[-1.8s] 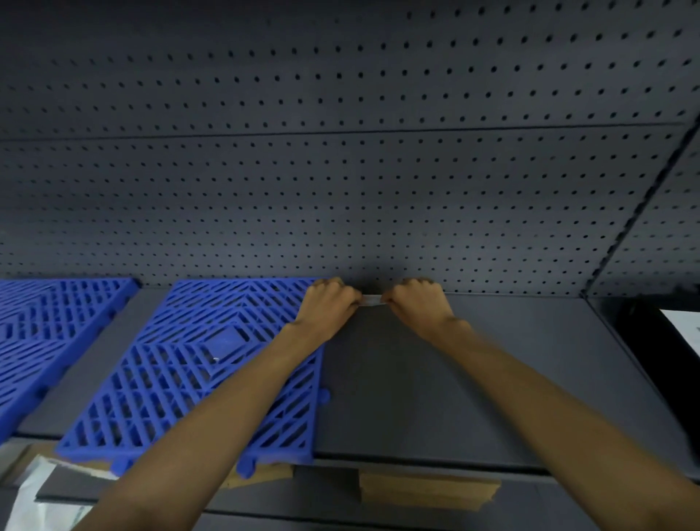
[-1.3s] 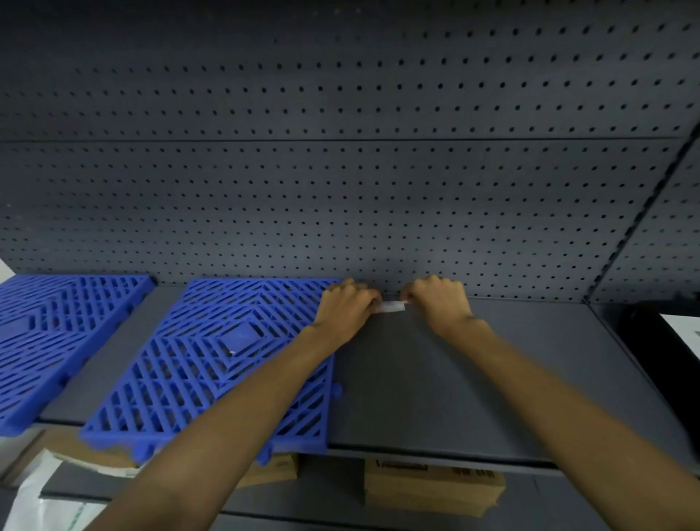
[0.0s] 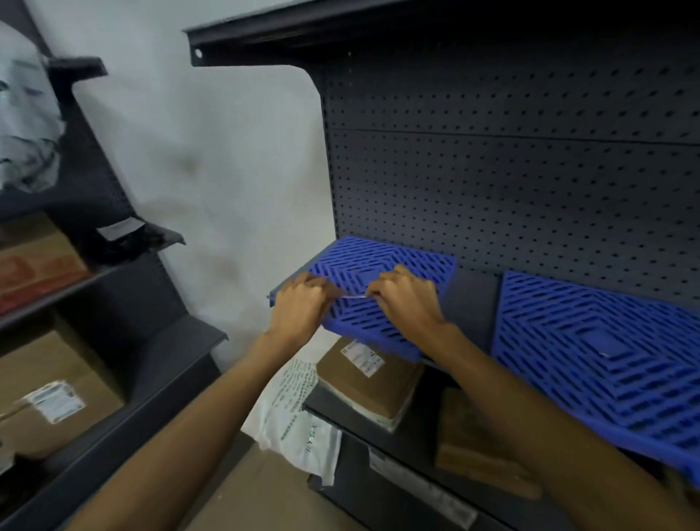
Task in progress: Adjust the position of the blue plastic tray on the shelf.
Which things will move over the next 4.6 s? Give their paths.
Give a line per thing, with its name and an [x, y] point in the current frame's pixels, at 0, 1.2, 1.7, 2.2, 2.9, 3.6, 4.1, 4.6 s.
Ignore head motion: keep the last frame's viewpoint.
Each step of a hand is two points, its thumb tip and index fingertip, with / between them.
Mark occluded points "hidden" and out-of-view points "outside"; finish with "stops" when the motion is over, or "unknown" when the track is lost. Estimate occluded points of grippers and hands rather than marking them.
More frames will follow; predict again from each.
white paper label: [353, 296] [336, 314] stops
white paper label: outside outside outside outside outside [605, 398] [630, 420] [611, 412]
left hand: [328, 298]/[337, 290] [471, 302]/[477, 293] outside outside outside [573, 412]/[583, 410] [611, 432]/[615, 407] outside
right hand: [376, 286]/[368, 285] [577, 329]/[570, 328] outside outside outside [668, 424]/[637, 410] [698, 459]/[667, 433] outside

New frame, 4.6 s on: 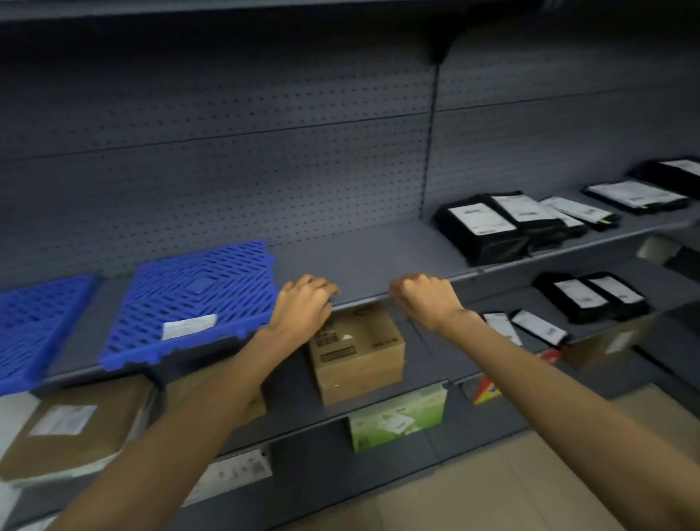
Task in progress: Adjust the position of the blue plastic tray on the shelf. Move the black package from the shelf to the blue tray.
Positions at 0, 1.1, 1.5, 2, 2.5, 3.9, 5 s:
black package with white label: [479, 229] [475, 223] [466, 228] [456, 237] [432, 251] outside outside
black package with white label: [526, 217] [490, 225] [485, 226] [485, 230] [488, 226] outside outside
left hand: [329, 300]/[336, 287] [520, 227]/[478, 217] [513, 237]/[476, 219] [524, 246]/[479, 224] [495, 267]/[462, 241] outside outside
right hand: [404, 296]/[397, 292] [520, 223]/[533, 210] [517, 232]/[525, 207] [536, 246]/[524, 212] [537, 246]/[528, 209] [47, 327]/[18, 249] outside/[10, 291]

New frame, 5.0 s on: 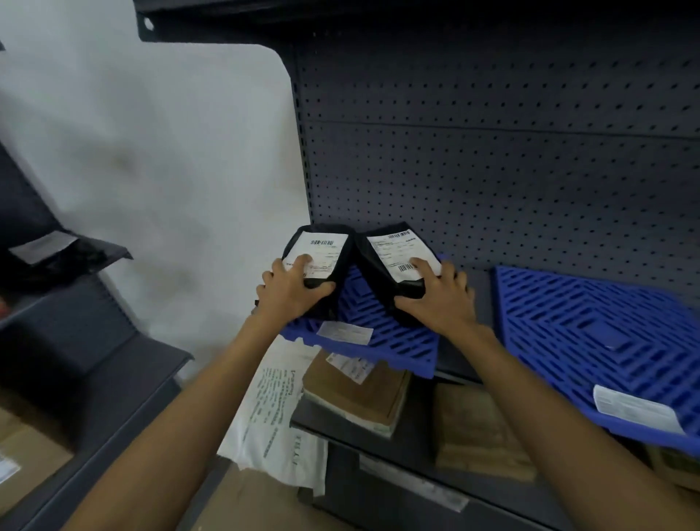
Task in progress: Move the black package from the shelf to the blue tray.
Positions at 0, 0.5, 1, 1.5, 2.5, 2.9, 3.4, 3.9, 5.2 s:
black package with white label: [399, 265] [406, 271] [419, 272] stops
left hand: [333, 284]/[306, 259] [391, 303]/[397, 278] outside unknown
right hand: [394, 298]/[416, 259] [476, 333]/[483, 296] outside unknown

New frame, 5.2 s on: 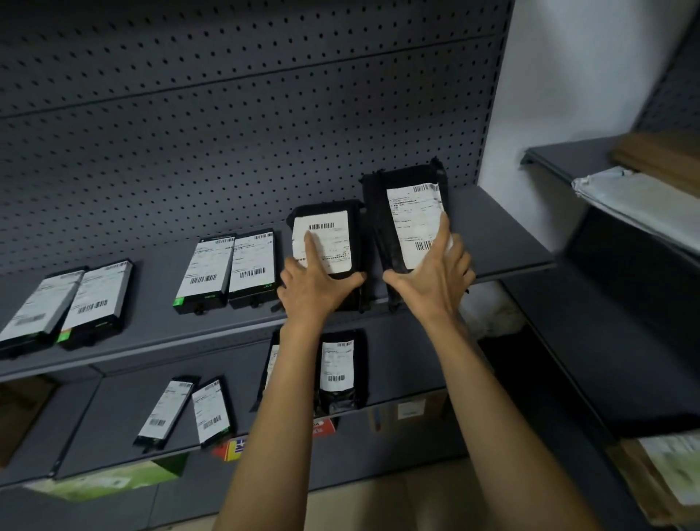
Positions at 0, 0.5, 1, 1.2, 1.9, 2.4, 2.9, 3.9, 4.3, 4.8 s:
black package with white label: [326, 247] [285, 223] outside outside hidden hidden outside outside outside outside
black package with white label: [409, 222] [397, 213] [120, 244] outside outside outside outside outside outside outside
left hand: [362, 274]/[305, 231] [328, 261]/[253, 208] [23, 343]/outside outside unknown
right hand: [384, 272]/[446, 216] [363, 263]/[437, 207] [114, 312]/[190, 224] outside outside outside outside outside outside outside

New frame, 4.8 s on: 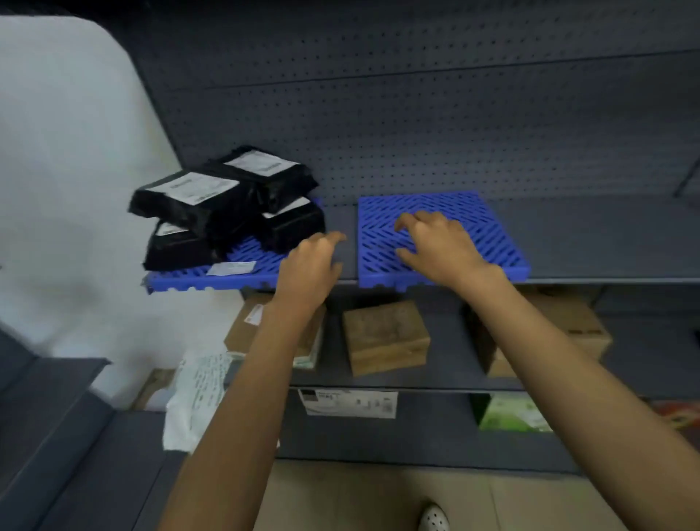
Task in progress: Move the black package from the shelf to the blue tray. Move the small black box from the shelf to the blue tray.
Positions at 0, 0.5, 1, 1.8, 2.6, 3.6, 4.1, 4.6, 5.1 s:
left hand: [339, 262]/[343, 233] outside outside outside outside outside outside outside outside
right hand: [398, 249]/[399, 225] outside unknown

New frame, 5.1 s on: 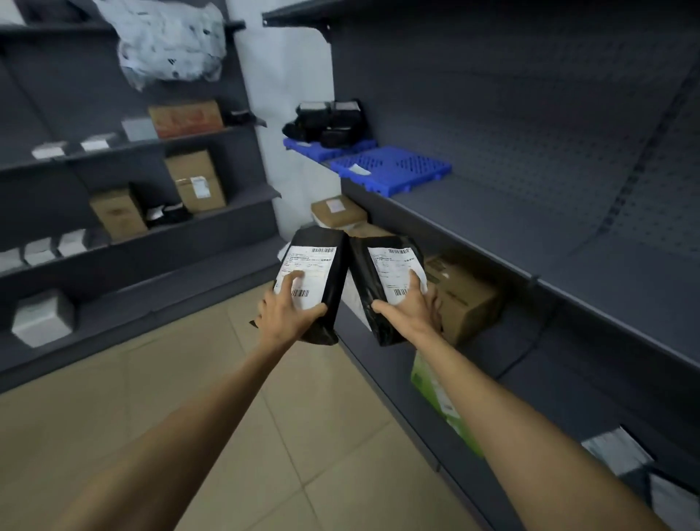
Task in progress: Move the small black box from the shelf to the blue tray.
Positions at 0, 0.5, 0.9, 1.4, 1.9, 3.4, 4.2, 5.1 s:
black package with white label: [311, 279] [307, 138] [290, 108] [296, 84] [317, 88] hidden hidden hidden
black package with white label: [390, 281] [369, 134] [340, 103] [330, 81] [335, 94] hidden hidden hidden
left hand: [325, 306]/[303, 276] [321, 155]/[302, 136] [302, 118]/[285, 105] [300, 92]/[291, 79] [319, 91]/[318, 83] [374, 195]/[390, 194] [633, 339]/[679, 349] outside
right hand: [371, 303]/[411, 270] [358, 153]/[386, 127] [329, 116]/[353, 98] [315, 89]/[340, 74] [327, 94]/[346, 77] [346, 234]/[368, 231] [617, 446]/[686, 460] outside

